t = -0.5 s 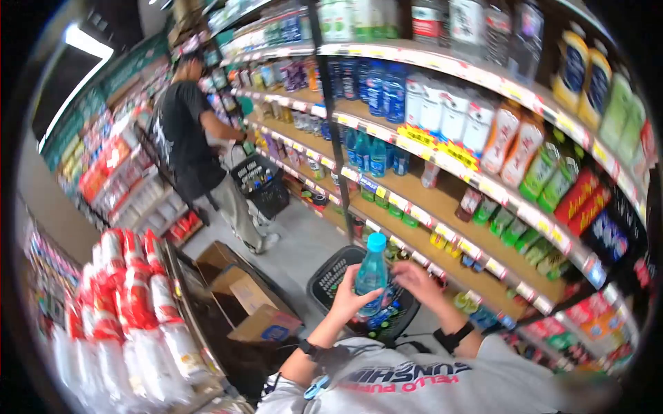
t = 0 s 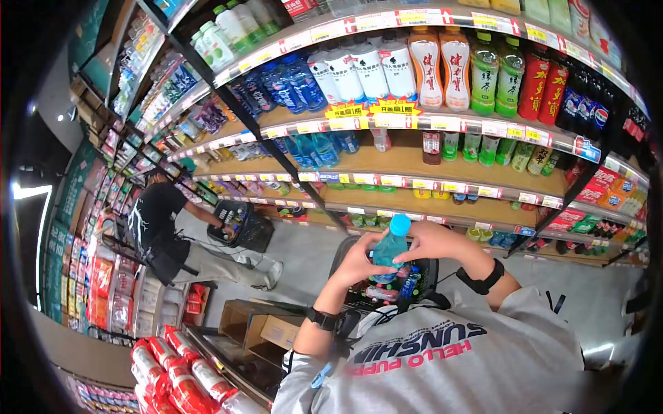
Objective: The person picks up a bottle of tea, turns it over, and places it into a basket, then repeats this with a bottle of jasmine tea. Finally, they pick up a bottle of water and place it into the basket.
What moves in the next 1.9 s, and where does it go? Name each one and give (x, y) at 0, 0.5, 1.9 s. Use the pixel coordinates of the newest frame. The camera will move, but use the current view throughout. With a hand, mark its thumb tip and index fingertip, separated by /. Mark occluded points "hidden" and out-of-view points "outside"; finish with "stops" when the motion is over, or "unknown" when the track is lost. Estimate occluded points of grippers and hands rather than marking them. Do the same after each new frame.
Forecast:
teal drink bottle with light blue cap: (388, 252) (347, 170) hidden
left hand: (393, 270)/(386, 240) (349, 203)/(347, 191) (361, 285)/(364, 286)
right hand: (400, 262)/(394, 239) (348, 180)/(354, 162) (393, 256)/(396, 253)

